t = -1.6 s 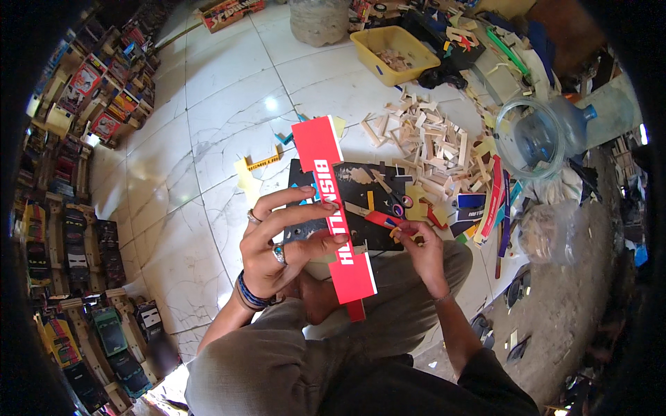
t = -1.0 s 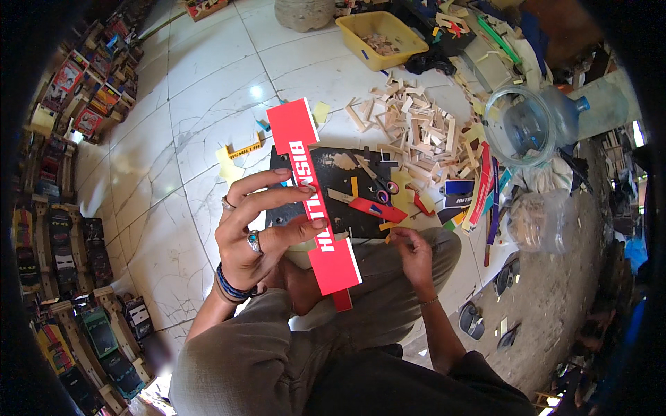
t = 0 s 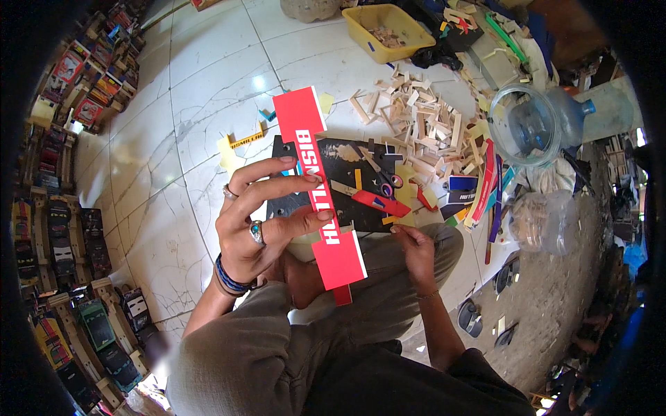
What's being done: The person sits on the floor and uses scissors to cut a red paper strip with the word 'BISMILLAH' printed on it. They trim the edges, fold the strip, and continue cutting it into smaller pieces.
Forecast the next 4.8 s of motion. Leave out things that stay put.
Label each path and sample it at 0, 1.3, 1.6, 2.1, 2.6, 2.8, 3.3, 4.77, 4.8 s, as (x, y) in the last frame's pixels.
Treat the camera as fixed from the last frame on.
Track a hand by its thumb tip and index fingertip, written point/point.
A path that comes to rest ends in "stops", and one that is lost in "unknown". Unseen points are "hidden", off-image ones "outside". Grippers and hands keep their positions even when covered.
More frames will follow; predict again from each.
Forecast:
red BISMILLAH paper strip: (317, 186) (317, 188) (313, 188) (316, 189) (326, 188) (336, 193) (347, 183) (291, 159) (291, 159)
left hand: (321, 225)/(316, 221) (319, 224)/(320, 218) (315, 224)/(316, 219) (319, 224)/(318, 220) (325, 227)/(331, 220) (329, 231)/(338, 223) (323, 212)/(328, 188) (304, 186)/(288, 151) (305, 186)/(288, 150)
right hand: (396, 230)/(395, 228) (401, 230)/(402, 226) (388, 230)/(393, 226) (382, 235)/(392, 226) (397, 232)/(396, 223) (367, 232)/(365, 214) (350, 224)/(355, 219) (391, 186)/(399, 183) (391, 187)/(399, 182)

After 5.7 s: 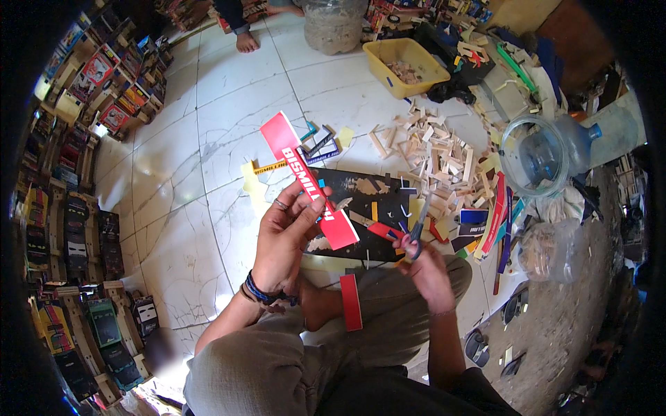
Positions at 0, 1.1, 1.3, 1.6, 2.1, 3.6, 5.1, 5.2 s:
red BISMILLAH paper strip: (308, 183) (323, 186) (325, 187) (329, 186) (332, 186) (337, 188) (318, 190) (314, 188)
dark-handled scissors: (417, 230) (379, 278) (381, 281) (384, 279) (386, 277) (383, 274) (411, 226) (426, 232)
left hand: (316, 206)/(313, 178) (341, 237)/(315, 170) (341, 236)/(316, 169) (343, 236)/(318, 170) (345, 239)/(324, 172) (347, 243)/(325, 173) (322, 226)/(311, 174) (318, 219)/(308, 174)
right hand: (412, 242)/(404, 241) (371, 309)/(369, 282) (376, 310)/(370, 282) (382, 311)/(376, 285) (374, 312)/(372, 278) (380, 303)/(375, 293) (396, 248)/(410, 228) (416, 225)/(415, 220)

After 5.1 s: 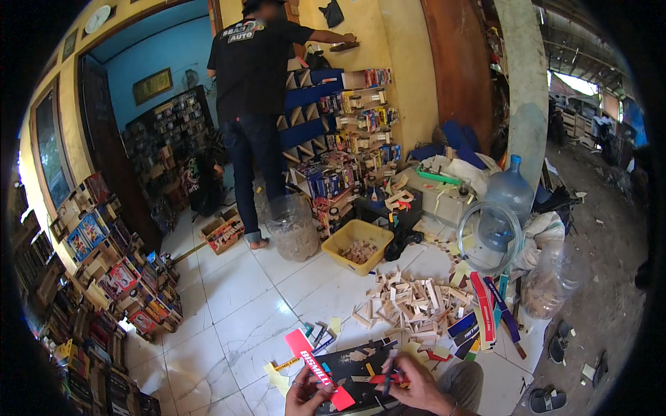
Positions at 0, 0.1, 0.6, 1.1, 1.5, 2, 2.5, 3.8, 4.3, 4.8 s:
red BISMILLAH paper strip: (316, 369) (314, 369) (333, 384) (355, 389) (349, 389) (345, 393) (345, 396) (352, 399) stops
dark-handled scissors: (390, 367) (403, 365) (388, 356) (379, 358) (387, 358) (365, 390) (360, 393) (368, 386) stops
left hand: (327, 390)/(309, 361) (323, 387)/(308, 361) (336, 393)/(339, 388) (351, 401)/(351, 392) (350, 395)/(344, 386) (342, 389)/(338, 371) (338, 388)/(338, 378) (348, 389)/(343, 384) stops
right hand: (385, 385)/(389, 369) (390, 365)/(390, 362) (373, 377)/(379, 353) (366, 375)/(381, 345) (371, 384)/(382, 358) (363, 409)/(374, 390) (356, 413)/(367, 391) (361, 414)/(364, 395) stops

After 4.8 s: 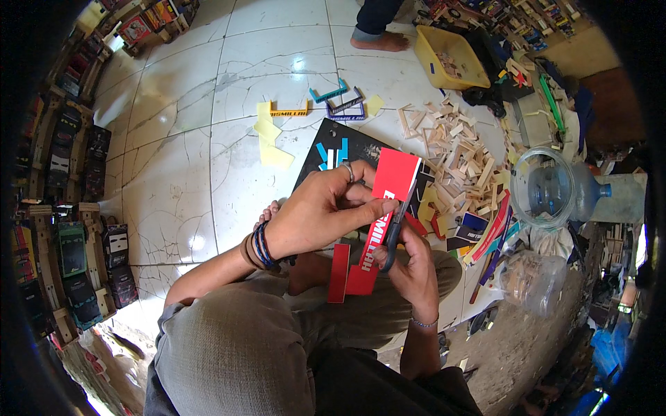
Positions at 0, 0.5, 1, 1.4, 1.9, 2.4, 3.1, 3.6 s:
red BISMILLAH paper strip: (380, 227) (379, 227) (378, 230) (377, 231) (375, 233) (372, 237) (360, 228) (356, 232)
dark-handled scissors: (399, 217) (399, 217) (399, 218) (399, 219) (399, 220) (397, 219) (398, 210) (380, 220)
left hand: (386, 210)/(383, 195) (386, 211)/(382, 197) (382, 217)/(379, 201) (381, 219)/(380, 203) (378, 220)/(374, 206) (379, 225)/(372, 213) (368, 213)/(365, 199) (366, 217)/(360, 204)
right hand: (367, 250)/(380, 225) (371, 248)/(377, 229) (366, 250)/(378, 232) (368, 248)/(379, 231) (369, 244)/(379, 229) (368, 242)/(378, 230) (370, 236)/(384, 224) (363, 241)/(381, 224)

